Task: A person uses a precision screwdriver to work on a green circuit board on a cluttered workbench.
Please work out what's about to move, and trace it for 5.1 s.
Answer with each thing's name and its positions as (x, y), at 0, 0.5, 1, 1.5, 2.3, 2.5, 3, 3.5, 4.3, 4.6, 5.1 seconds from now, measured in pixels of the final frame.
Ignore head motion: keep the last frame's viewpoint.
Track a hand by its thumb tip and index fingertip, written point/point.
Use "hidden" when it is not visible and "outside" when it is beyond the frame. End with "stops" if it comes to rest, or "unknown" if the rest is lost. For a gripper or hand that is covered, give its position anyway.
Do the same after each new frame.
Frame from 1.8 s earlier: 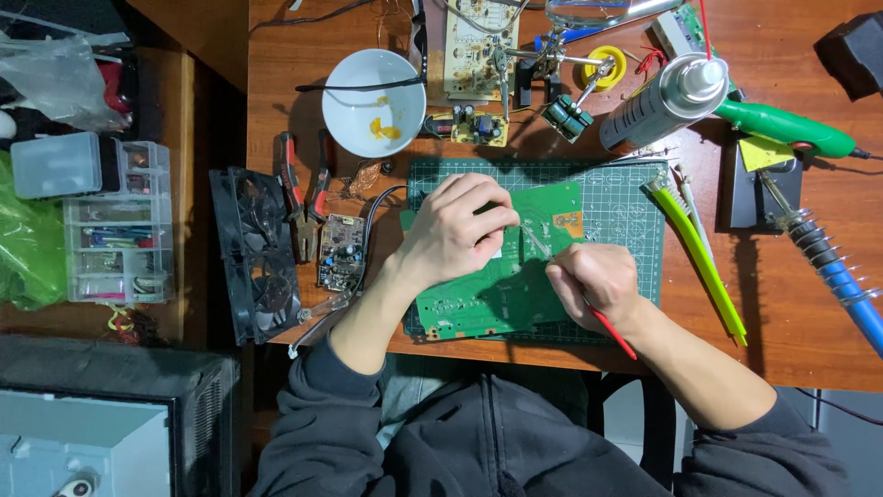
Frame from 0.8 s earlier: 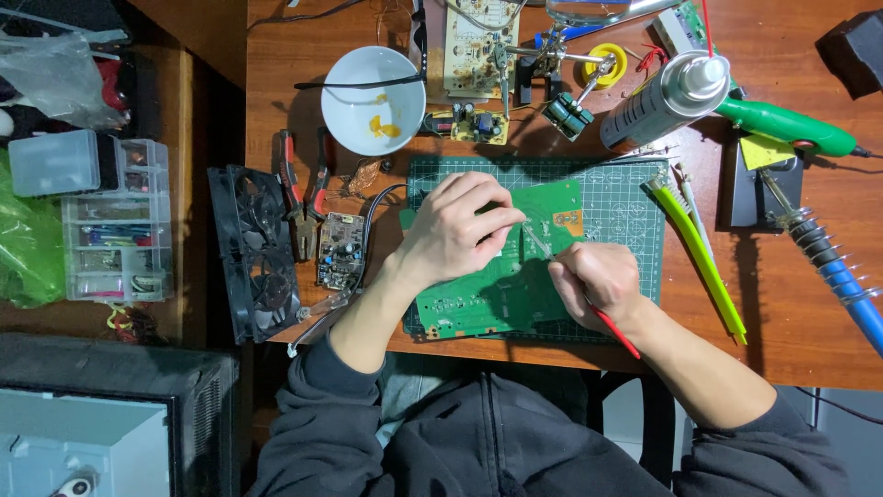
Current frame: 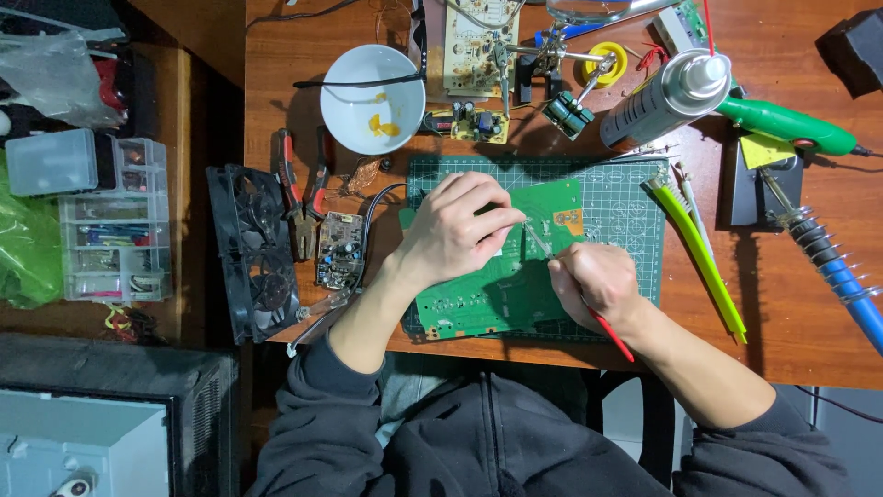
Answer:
red-handled precision screwdriver: (579, 293) (575, 296) (574, 297) (574, 299) (579, 300) (580, 301) (583, 308) (600, 299) (596, 297) (595, 300) (587, 293)
left hand: (508, 216)/(513, 223) (510, 216)/(512, 221) (509, 216)/(511, 220) (510, 216)/(512, 221) (506, 217)/(512, 216) (507, 216)/(511, 216) (522, 230)/(522, 232) (517, 217)/(509, 217) (513, 212)/(510, 213) (488, 191)/(509, 178) (511, 210)/(519, 192)
right hand: (559, 258)/(565, 282) (559, 263)/(565, 286) (560, 264)/(567, 288) (561, 269)/(569, 290) (566, 268)/(574, 290) (566, 269)/(573, 291) (558, 281)/(566, 299) (582, 264)/(590, 289) (577, 264)/(587, 286) (573, 269)/(581, 289) (562, 263)/(572, 283)

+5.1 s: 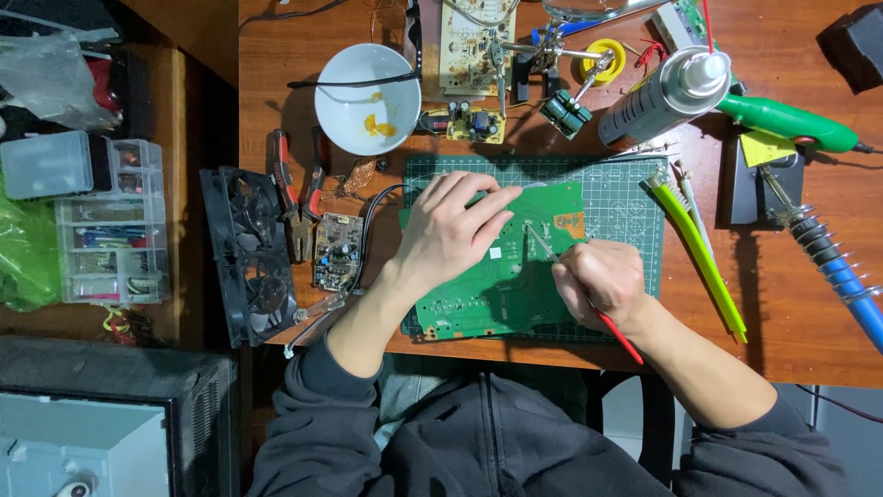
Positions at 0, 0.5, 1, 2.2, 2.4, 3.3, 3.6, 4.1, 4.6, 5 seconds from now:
right hand: (560, 264)/(570, 284) (564, 262)/(575, 285) (564, 258)/(578, 286) (562, 259)/(576, 284) (563, 258)/(576, 284) (569, 254)/(581, 287) (568, 254)/(579, 286) (577, 255)/(585, 285) (569, 254)/(581, 282) (569, 254)/(583, 285)

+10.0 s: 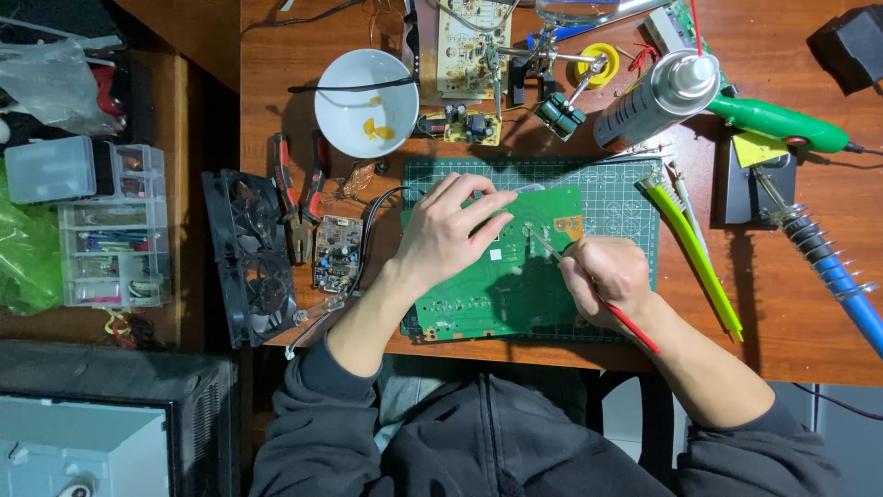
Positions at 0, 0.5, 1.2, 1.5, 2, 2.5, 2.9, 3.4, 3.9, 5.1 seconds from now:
red-handled precision screwdriver: (593, 290) (590, 290) (595, 290) (595, 287) (597, 290) (581, 303) (574, 304) stops
right hand: (570, 250)/(586, 285) (564, 251)/(579, 287) (568, 253)/(583, 286) (572, 253)/(584, 283) (573, 255)/(588, 286) (558, 276)/(565, 294) stops

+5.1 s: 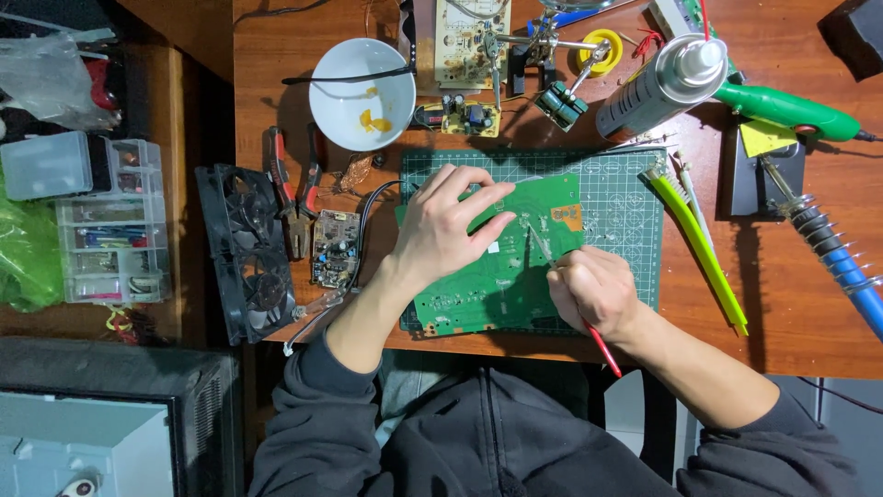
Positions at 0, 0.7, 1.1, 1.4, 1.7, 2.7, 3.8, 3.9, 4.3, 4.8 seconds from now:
red-handled precision screwdriver: (574, 300) (572, 302) (574, 300) (573, 299) (578, 300) (578, 298) (583, 293) stops
right hand: (553, 273)/(563, 289) (551, 273)/(559, 292) (553, 274)/(562, 291) (551, 274)/(560, 291) (558, 273)/(566, 290) (556, 269)/(567, 287) (561, 264)/(569, 284) (562, 266)/(570, 286) (567, 257)/(576, 285) (566, 257)/(577, 287)

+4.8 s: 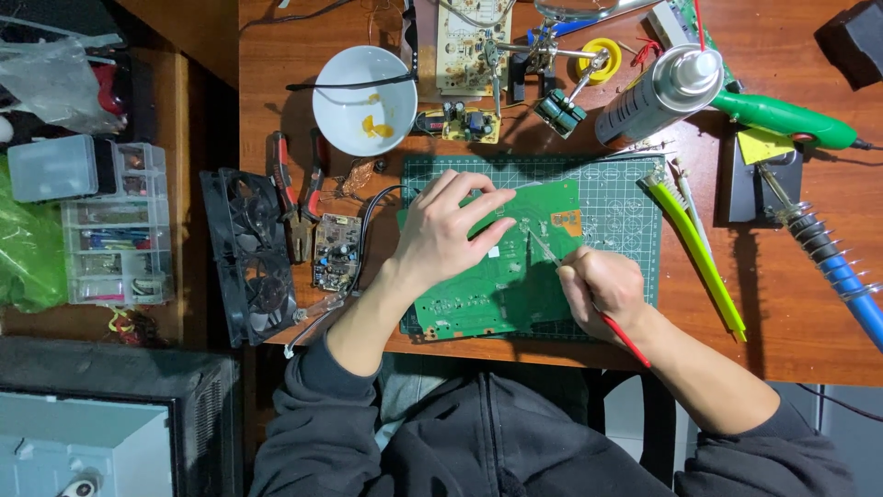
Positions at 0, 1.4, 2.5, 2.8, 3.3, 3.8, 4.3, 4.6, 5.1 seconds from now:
red-handled precision screwdriver: (589, 297) (583, 296) (591, 296) (601, 297) (596, 285) (610, 276) stops
left hand: (509, 217)/(510, 197) (511, 216)/(513, 198) (510, 217)/(513, 199) (511, 217)/(513, 200) (523, 233)/(518, 202) stops
right hand: (566, 262)/(576, 292) (563, 262)/(568, 284) (574, 258)/(578, 283) (580, 255)/(583, 280) (571, 250)/(584, 275) (591, 238)/(586, 266) stops

